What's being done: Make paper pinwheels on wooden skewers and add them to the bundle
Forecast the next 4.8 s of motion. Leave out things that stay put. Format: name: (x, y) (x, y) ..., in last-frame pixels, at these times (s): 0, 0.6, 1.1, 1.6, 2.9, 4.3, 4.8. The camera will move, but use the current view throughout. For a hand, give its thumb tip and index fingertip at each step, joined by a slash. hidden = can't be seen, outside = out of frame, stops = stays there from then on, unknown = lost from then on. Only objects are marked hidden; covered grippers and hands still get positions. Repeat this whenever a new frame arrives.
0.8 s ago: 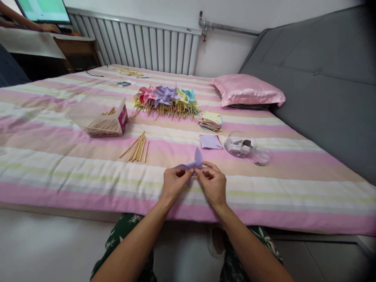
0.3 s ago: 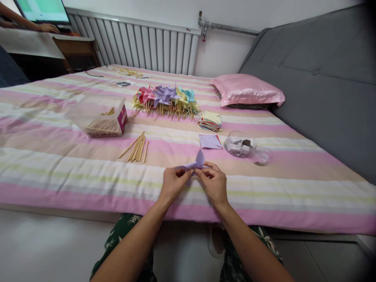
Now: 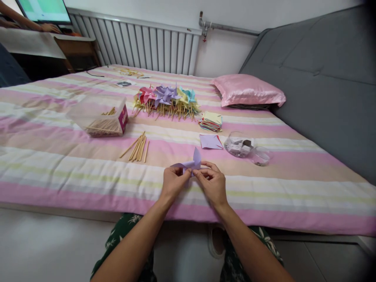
right hand: (195, 170)/(195, 173) (195, 173)/(194, 168) (196, 172)/(194, 168) (237, 155)/(239, 148) (258, 166)/(255, 163) (257, 163)/(257, 163) (257, 162)/(256, 160)

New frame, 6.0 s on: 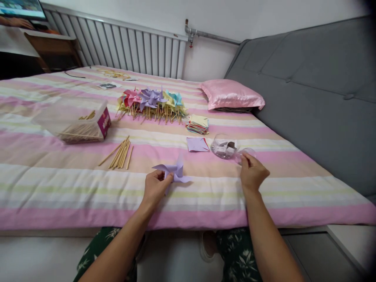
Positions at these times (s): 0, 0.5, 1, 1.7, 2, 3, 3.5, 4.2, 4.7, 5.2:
purple paper pinwheel: (173, 172) (173, 173) (173, 173) (173, 172) (173, 172) (173, 172) (174, 172) (180, 173) stops
small metal thumbtack: (242, 156) (219, 165) (194, 174) (196, 177) (197, 177) (197, 181) (195, 176) (180, 179) hidden hidden
left hand: (173, 174)/(171, 180) (173, 174)/(172, 180) (173, 173)/(171, 180) (172, 173)/(171, 181) (172, 174)/(171, 181) (173, 174)/(171, 180) (174, 174)/(172, 181) (180, 177)/(172, 189) (181, 179)/(174, 191) (181, 179)/(174, 192)
right hand: (243, 157)/(241, 153) (198, 176)/(195, 166) (199, 175)/(193, 175) (201, 178)/(195, 178) (201, 179)/(195, 177) (200, 181)/(196, 182) (197, 177)/(196, 177) (182, 181)/(181, 180) (183, 180)/(183, 181) (184, 178)/(190, 172)

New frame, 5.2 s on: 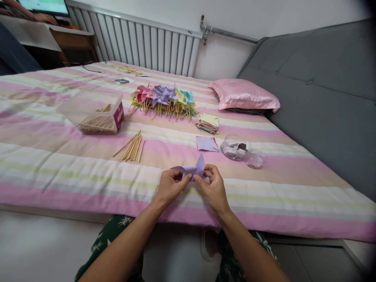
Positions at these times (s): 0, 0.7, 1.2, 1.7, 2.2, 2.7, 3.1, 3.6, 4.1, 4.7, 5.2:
purple paper pinwheel: (193, 170) (194, 172) (195, 171) (194, 174) (201, 171) (202, 171) (210, 171) (207, 178) (209, 182) (204, 189) (197, 189)
wooden skewer: (142, 151) (142, 151) (142, 151) (142, 151) (142, 148) (155, 148) (185, 179) (185, 177) (188, 181) (192, 180) (189, 179)
left hand: (193, 174)/(184, 187) (192, 175)/(184, 186) (196, 177)/(187, 186) (195, 179)/(192, 183) (143, 153)/(141, 150) (149, 155)/(148, 155) (183, 167)/(181, 164) (190, 172)/(187, 171) (194, 181)/(193, 176) (194, 181)/(197, 183) (189, 180)/(190, 181)
right hand: (196, 174)/(201, 168) (194, 175)/(192, 175) (194, 174)/(194, 176) (193, 178)/(193, 178) (201, 173)/(201, 173) (202, 172)/(203, 172) (210, 172)/(209, 170) (205, 182)/(204, 180) (206, 187)/(204, 185) (203, 188)/(203, 186) (201, 187)/(199, 185)

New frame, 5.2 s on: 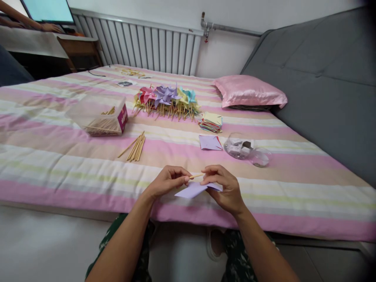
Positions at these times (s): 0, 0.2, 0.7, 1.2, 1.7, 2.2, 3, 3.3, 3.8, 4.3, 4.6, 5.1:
purple paper pinwheel: (199, 188) (198, 188) (199, 185) (198, 183) (198, 183) (198, 183) (198, 183) (198, 183) (200, 179) (201, 177) (199, 178) (195, 184)
wooden skewer: (192, 178) (191, 179) (190, 179) (191, 178) (190, 177) (191, 177) (191, 178) (191, 177) (191, 173) (187, 170) (184, 169) (174, 156)
left hand: (191, 179)/(193, 181) (192, 182)/(193, 183) (192, 183)/(194, 180) (193, 183)/(195, 179) (193, 183)/(195, 179) (192, 184)/(195, 179) (192, 183)/(195, 179) (191, 184)/(196, 180) (186, 177)/(185, 172) (183, 168)/(184, 166) (190, 171)/(193, 171) (175, 158)/(181, 158)
right hand: (203, 186)/(201, 184) (204, 185)/(201, 183) (205, 185)/(204, 183) (206, 184)/(205, 183) (206, 184)/(205, 183) (205, 185)/(204, 183) (206, 184)/(205, 183) (206, 184)/(205, 182) (207, 181)/(207, 179) (204, 178)/(205, 177) (202, 179)/(201, 178) (199, 181)/(199, 181)

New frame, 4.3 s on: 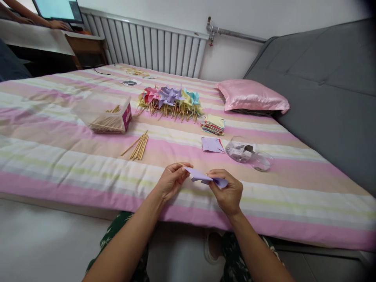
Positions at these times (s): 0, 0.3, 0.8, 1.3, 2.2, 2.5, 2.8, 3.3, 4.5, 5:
purple paper pinwheel: (204, 178) (203, 179) (199, 185) (204, 181) stops
wooden skewer: (193, 170) (190, 169) (179, 156) (194, 168) (199, 173) stops
left hand: (187, 168)/(187, 166) (194, 171)/(197, 171) (179, 158)/(185, 158) (191, 170)/(194, 175) (193, 177)/(193, 178) stops

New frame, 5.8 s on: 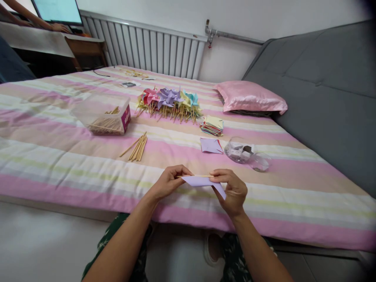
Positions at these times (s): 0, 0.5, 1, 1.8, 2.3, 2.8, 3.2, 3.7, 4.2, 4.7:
purple paper pinwheel: (203, 182) (202, 181) (202, 180) (201, 180) (201, 181) (201, 181) (203, 178) (201, 164) (209, 164) (204, 157)
wooden skewer: (196, 176) (193, 169) (196, 173) (197, 174) (196, 174) (197, 174) (197, 175) (190, 177) (193, 173) (189, 175)
small metal thumbtack: hidden hidden hidden hidden hidden hidden hidden (200, 164) (208, 164) (204, 157)
left hand: (193, 179)/(192, 179) (189, 170)/(188, 173) (192, 177)/(190, 175) (191, 179)/(191, 176) (192, 178)/(192, 177) (193, 178)/(192, 178) (194, 178)/(193, 180) (195, 174)/(194, 177) (195, 178)/(199, 177) (193, 174)/(195, 179)
right hand: (211, 181)/(212, 181) (210, 180)/(210, 179) (209, 181)/(208, 180) (208, 181)/(208, 181) (209, 180)/(209, 181) (209, 180)/(209, 181) (210, 178)/(213, 177) (212, 172)/(221, 160) (221, 167)/(221, 163) (223, 166)/(215, 164)

